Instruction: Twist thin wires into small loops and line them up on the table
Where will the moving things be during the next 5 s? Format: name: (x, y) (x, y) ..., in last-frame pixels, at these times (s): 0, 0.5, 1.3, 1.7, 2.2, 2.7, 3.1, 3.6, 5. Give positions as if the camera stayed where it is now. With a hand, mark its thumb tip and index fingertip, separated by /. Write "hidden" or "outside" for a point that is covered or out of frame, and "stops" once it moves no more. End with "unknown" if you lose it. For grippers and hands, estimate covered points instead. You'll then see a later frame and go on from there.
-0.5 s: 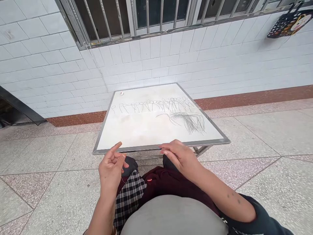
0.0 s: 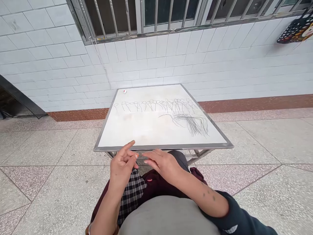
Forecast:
thin metal wire: (140, 155) (145, 154) (145, 158) (149, 156) (149, 158) (153, 159) (155, 147) (154, 150) (167, 124)
left hand: (139, 154)/(135, 142) (139, 153)/(136, 143) (145, 156)/(141, 145) (144, 154)/(139, 142) (146, 157)/(146, 146) (150, 163)/(151, 150) (134, 153)/(131, 142) (150, 153)/(149, 143) (142, 150)/(141, 145)
right hand: (147, 161)/(143, 156) (150, 156)/(146, 155) (151, 161)/(148, 163) (155, 156)/(151, 156) (155, 156)/(149, 156) (162, 154)/(156, 156) (168, 143)/(165, 144) (164, 146)/(160, 148) (171, 126)/(170, 128)

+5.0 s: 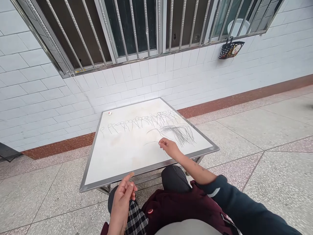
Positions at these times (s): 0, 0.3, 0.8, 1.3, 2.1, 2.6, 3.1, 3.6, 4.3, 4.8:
thin metal wire: (156, 142) (161, 133) stops
thin looped metal wire: (102, 131) (102, 131) (102, 131) (102, 131) (106, 141) (113, 147) (118, 145) (125, 165) (125, 173) (126, 195)
left hand: (134, 181)/(133, 173) (134, 182)/(134, 175) (125, 171)/(125, 168) (112, 141)/(109, 138) (114, 152)/(111, 149) (114, 152)/(111, 150) (117, 159)/(109, 152) (124, 180)/(117, 167) (129, 188)/(119, 176) (125, 193)/(119, 182)
right hand: (160, 144)/(159, 146) (160, 132)/(161, 133) (156, 137)/(154, 133) (148, 147)/(145, 146) (148, 147)/(145, 146) (147, 147)/(145, 146) (144, 147)/(142, 147) (129, 157)/(129, 158) (131, 171)/(134, 172) (128, 188)/(130, 189)

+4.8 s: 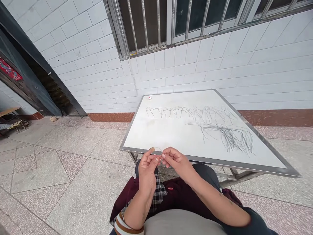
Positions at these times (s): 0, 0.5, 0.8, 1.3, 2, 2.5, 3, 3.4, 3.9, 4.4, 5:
thin looped metal wire: (160, 157) (172, 163) (181, 162) (182, 161) (182, 171) (180, 175) (184, 161) (189, 169) (183, 175) (180, 175) (187, 165)
left hand: (157, 157)/(153, 149) (161, 158)/(162, 152) (162, 161)/(163, 151) (169, 176)/(172, 160) (169, 174)/(175, 165) (171, 181)/(174, 170) (157, 167)/(156, 156) (174, 167)/(172, 155) (178, 178)/(177, 162) (170, 184)/(172, 168) (172, 167)/(171, 152)
right hand: (162, 155)/(162, 157) (169, 150)/(166, 152) (171, 150)/(166, 149) (179, 162)/(174, 164) (177, 170)/(170, 172) (180, 176)/(173, 180) (187, 163)/(180, 165) (181, 171)/(175, 166) (183, 181)/(178, 183) (183, 182)/(178, 180) (186, 169)/(179, 168)

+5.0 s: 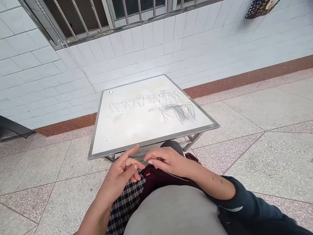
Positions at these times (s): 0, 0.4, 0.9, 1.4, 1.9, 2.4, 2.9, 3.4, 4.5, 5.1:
thin looped metal wire: (145, 161) (148, 160) (148, 156) (144, 156) (144, 155) (144, 154) (145, 153) (144, 156) (138, 155) (138, 156)
left hand: (138, 164)/(137, 147) (140, 160)/(138, 145) (141, 159)/(143, 144) (144, 156)/(143, 142) (142, 153)/(141, 139) (145, 151)/(140, 138) (145, 151)/(142, 138) (143, 152)/(141, 140) (131, 150)/(126, 141) (126, 151)/(121, 143)

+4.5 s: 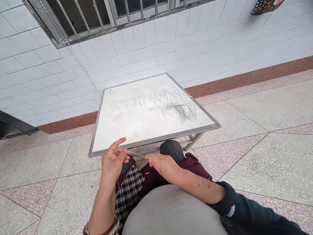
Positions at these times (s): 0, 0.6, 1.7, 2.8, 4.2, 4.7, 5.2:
thin looped metal wire: (136, 154) (137, 155) (145, 146) (161, 108) hidden hidden hidden
thin looped metal wire: (112, 104) (112, 104) (112, 104) (112, 104) (109, 114) (117, 131) (135, 126)
left hand: (129, 149)/(125, 139) (125, 150)/(120, 141) (140, 150)/(137, 141) (120, 139)/(121, 136) (118, 139)/(118, 134) (117, 135)/(117, 133) (133, 127)/(130, 125)
right hand: (153, 161)/(146, 160) (154, 158)/(150, 159) (154, 146)/(153, 149) (162, 110)/(163, 109) (113, 120)/(115, 117) (129, 138)/(131, 140) (141, 133)/(141, 135)

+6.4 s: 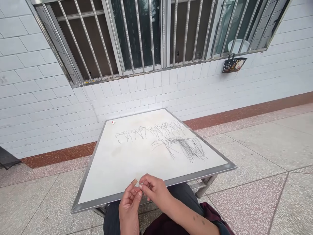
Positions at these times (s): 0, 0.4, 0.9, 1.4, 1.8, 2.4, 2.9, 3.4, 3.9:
thin looped metal wire: (139, 188) (140, 193) (148, 192) (171, 200) (179, 209) (173, 200) (177, 216) (173, 205) (181, 198)
left hand: (139, 191)/(135, 181) (137, 197)/(132, 182) (145, 208)/(138, 186) (153, 214)/(147, 187) (160, 234)/(159, 203) (149, 207)/(151, 188) (156, 222)/(154, 195) (154, 202)/(151, 178) (157, 199)/(159, 176)
right hand: (140, 187)/(139, 187) (142, 185)/(137, 182) (147, 186)/(143, 185) (160, 196)/(156, 198) (169, 207)/(163, 212) (164, 194)/(159, 195) (167, 207)/(160, 210) (160, 198)/(155, 197) (164, 196)/(161, 197)

